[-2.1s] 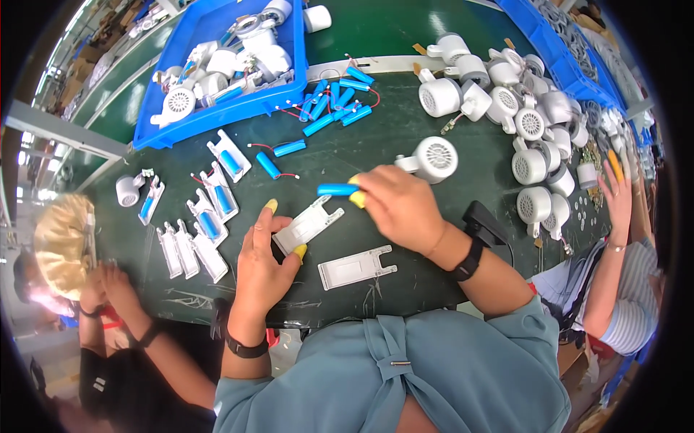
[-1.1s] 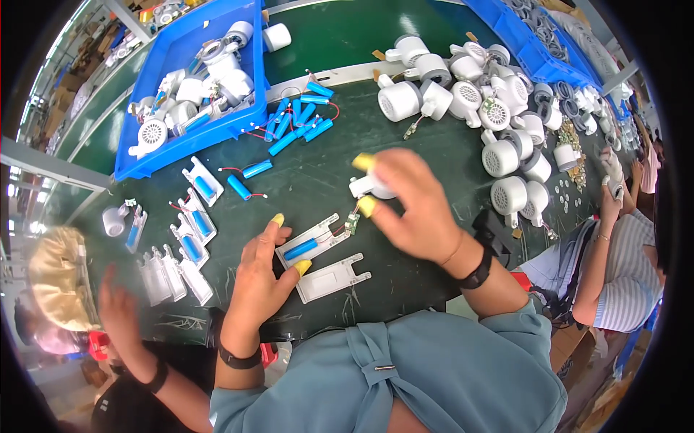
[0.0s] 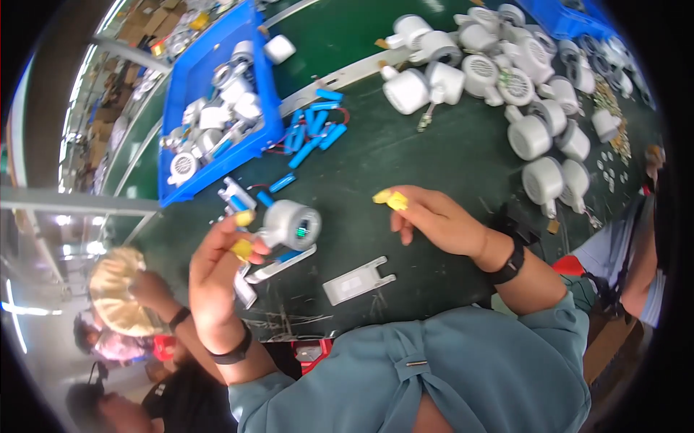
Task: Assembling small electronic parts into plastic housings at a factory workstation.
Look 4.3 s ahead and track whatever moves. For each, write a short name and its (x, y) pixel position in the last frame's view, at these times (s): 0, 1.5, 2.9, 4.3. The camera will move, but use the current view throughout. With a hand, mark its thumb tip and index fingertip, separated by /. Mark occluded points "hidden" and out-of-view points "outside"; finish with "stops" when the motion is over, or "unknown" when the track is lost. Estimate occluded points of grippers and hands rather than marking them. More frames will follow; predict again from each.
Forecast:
blue cylindrical battery: (288, 257) (181, 262) stops
white plastic handle shell: (282, 263) (183, 261) stops
white round fan head: (291, 225) (171, 244) stops
blue cylindrical battery: (266, 199) (376, 235) (367, 277) hidden
white plastic handle shell: (357, 281) (357, 281) (366, 276) (378, 261)
white round fan head: (445, 82) (445, 82) (445, 82) (413, 176)
left hand: (240, 249)/(248, 215) (350, 254)/(354, 223) (362, 294)/(359, 262) (360, 259)/(365, 248)
right hand: (396, 207)/(385, 212) (378, 247)/(369, 219) (395, 283)/(383, 272) (402, 238)/(396, 242)

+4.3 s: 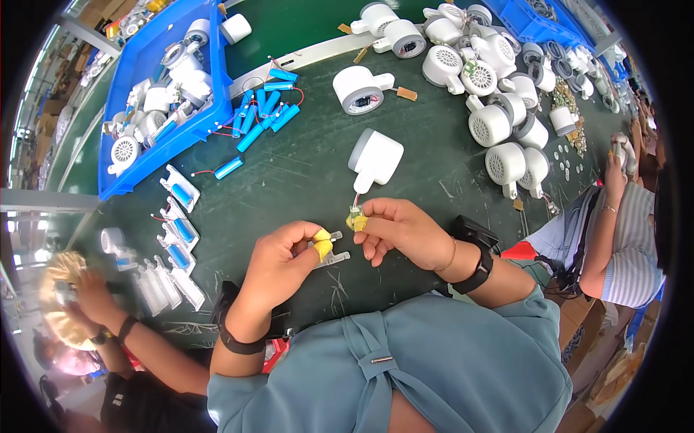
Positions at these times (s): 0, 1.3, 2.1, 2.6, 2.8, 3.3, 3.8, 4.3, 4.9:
blue cylindrical battery: hidden (316, 251) (317, 249) (319, 247) (319, 247) (312, 255) (304, 264) (296, 273) (139, 311)
white plastic handle shell: (331, 251) (331, 251) (331, 251) (331, 251) (331, 251) (330, 264) (330, 277) (329, 290) (141, 305)
white round fan head: (376, 157) (369, 167) (369, 166) (370, 167) (370, 165) (369, 175) (367, 174) (343, 217) (147, 252)
left hand: (315, 248)/(320, 237) (330, 243)/(334, 228) (328, 245)/(336, 226) (337, 237)/(338, 216) (335, 239)/(336, 219) (341, 241)/(341, 223) (339, 242)/(338, 223) (328, 272)/(334, 259) (123, 278)/(124, 267)
right hand: (361, 224)/(353, 228) (358, 238)/(353, 241) (357, 235)/(351, 231) (360, 241)/(348, 231) (381, 228)/(377, 196) (368, 203)/(381, 143) (370, 201)/(376, 143) (363, 234)/(356, 176) (352, 227)/(344, 191)

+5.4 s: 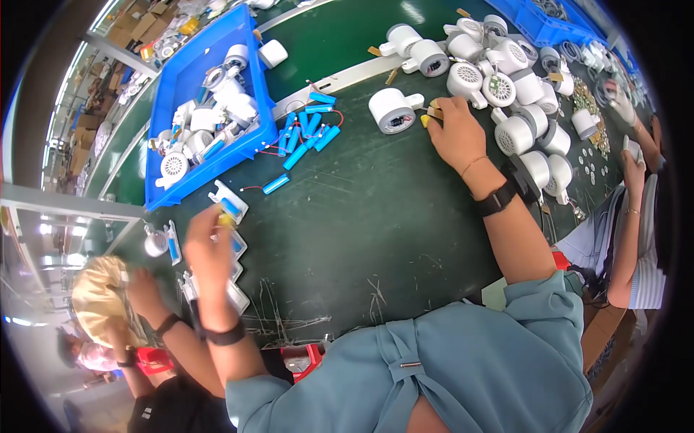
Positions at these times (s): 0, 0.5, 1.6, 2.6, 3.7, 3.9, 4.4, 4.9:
blue cylindrical battery: (275, 184) (300, 249) hidden (349, 262) (354, 262) (358, 261) (355, 267) (353, 273)
white round fan head: (393, 110) (405, 141) (398, 172) (393, 177) (394, 180) stops
left hand: (217, 223)/(209, 208) (305, 248)/(303, 230) (322, 245)/(327, 232) (365, 254)/(371, 240) (369, 255)/(376, 235) (379, 255)/(381, 237) (388, 245)/(388, 236) (320, 266)/(306, 246)
right hand: (433, 122)/(437, 104) (418, 191)/(412, 185) (399, 235)/(388, 236) (396, 242)/(385, 252) (389, 252)/(389, 245) (387, 254)/(396, 247) (392, 254)/(403, 247) (395, 258)/(399, 246)

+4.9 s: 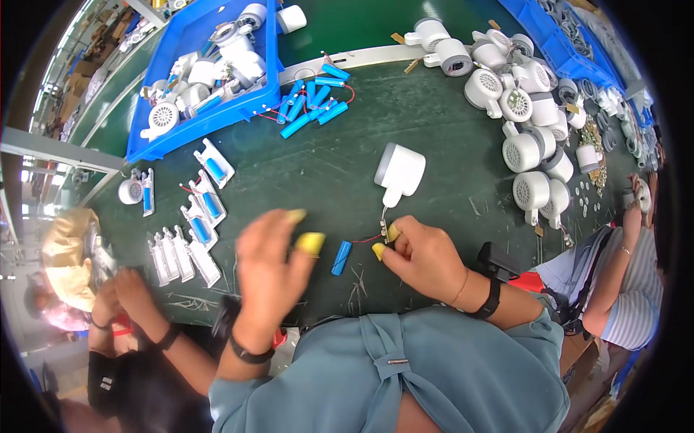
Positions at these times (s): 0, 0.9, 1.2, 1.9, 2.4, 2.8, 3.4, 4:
blue cylindrical battery: (342, 258) (356, 269) (346, 274) (352, 266) hidden hidden hidden (308, 292)
white plastic handle shell: (204, 262) (347, 269) (346, 272) (368, 260) (369, 253) (373, 242) (349, 263) (312, 293)
white round fan head: (400, 170) (399, 173) (399, 173) (409, 192) (419, 190) (418, 197) (415, 199) (334, 258)
left hand: (307, 244)/(296, 220) (341, 287)/(320, 247) (345, 283)/(326, 240) (354, 285)/(342, 245) (379, 258)/(375, 228) (381, 250)/(380, 233) (380, 251)/(381, 236) (289, 280)/(301, 250)
right hand: (386, 248)/(393, 237) (380, 268)/(369, 259) (369, 274)/(360, 266) (417, 219)/(411, 162) (421, 223)/(424, 160) (422, 234)/(428, 164) (419, 235)/(424, 166) (411, 243)/(394, 199)

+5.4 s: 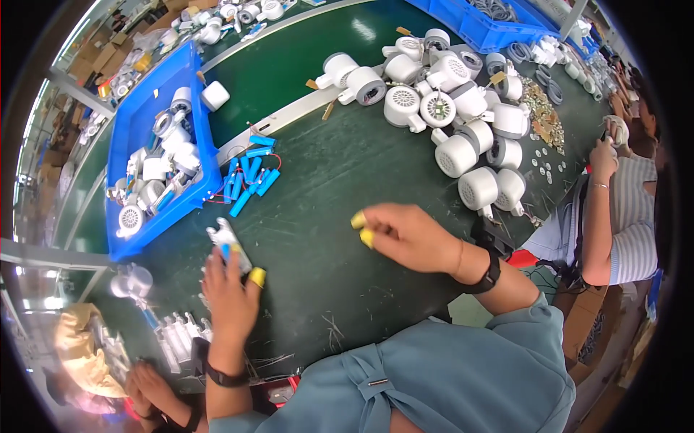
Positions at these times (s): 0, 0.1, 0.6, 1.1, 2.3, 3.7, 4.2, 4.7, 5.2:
white handle shell with battery: (229, 247) (268, 255) (325, 297) stops
white handle shell with battery: (226, 312) (229, 312) (233, 306) (249, 295) stops
white round fan head: (365, 86) (365, 86) (365, 86) (321, 192) (322, 208) (324, 222) stops
left hand: (254, 278)/(232, 250) (287, 295)/(270, 263) (283, 304)/(276, 283) (327, 319)/(328, 303) (331, 288)/(325, 269) (331, 292)/(308, 255) (330, 294)/(311, 253) (325, 290)/(323, 270) (339, 291)/(332, 274)
right hand: (365, 238)/(358, 222) (347, 190)/(347, 169) (335, 109)/(341, 116) (352, 245)/(344, 248) (351, 267)/(343, 274) (355, 284)/(352, 274) (354, 284)/(353, 277) (347, 284)/(349, 273) (347, 291)/(345, 271)

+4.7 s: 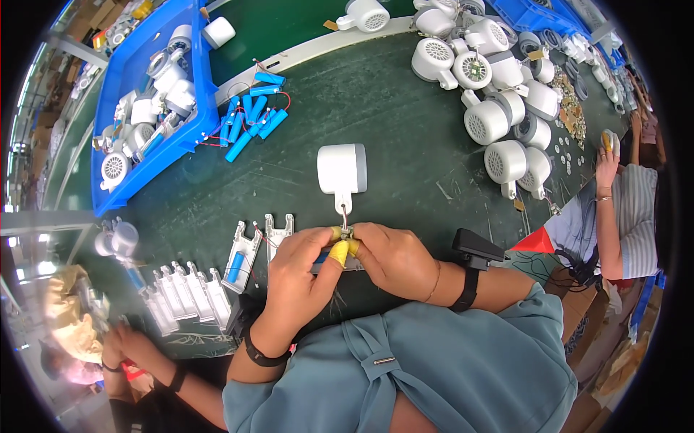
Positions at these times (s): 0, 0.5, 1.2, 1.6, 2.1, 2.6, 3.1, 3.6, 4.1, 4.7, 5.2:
white handle shell with battery: (334, 260) (334, 260) (334, 260) (322, 275) (145, 227) stops
white round fan head: (342, 170) (342, 174) (334, 173) (324, 228) (123, 214) (128, 210) stops
white round fan head: (368, 14) (368, 14) (368, 14) (368, 14) (368, 14) (377, 14) (369, 6) (344, 3) (345, 33) (343, 166) (341, 164)
left hand: (331, 253)/(331, 230) (346, 255)/(340, 235) (320, 253)/(321, 235) (279, 269)/(284, 245) (120, 238)/(118, 233) (246, 287)/(244, 271) (250, 278)/(251, 263) (238, 283)/(239, 270) (235, 286)/(234, 268) (258, 242)/(253, 230) (294, 253)/(303, 236)
right hand: (356, 248)/(359, 236) (355, 256)/(356, 234) (370, 209)/(363, 199) (381, 199)/(370, 193) (374, 200)/(369, 193) (345, 29)/(348, 21) (365, 33)/(377, 14) (361, 16)/(370, 12) (339, 56)/(326, 54) (374, 219)/(350, 214) (380, 227)/(357, 222)

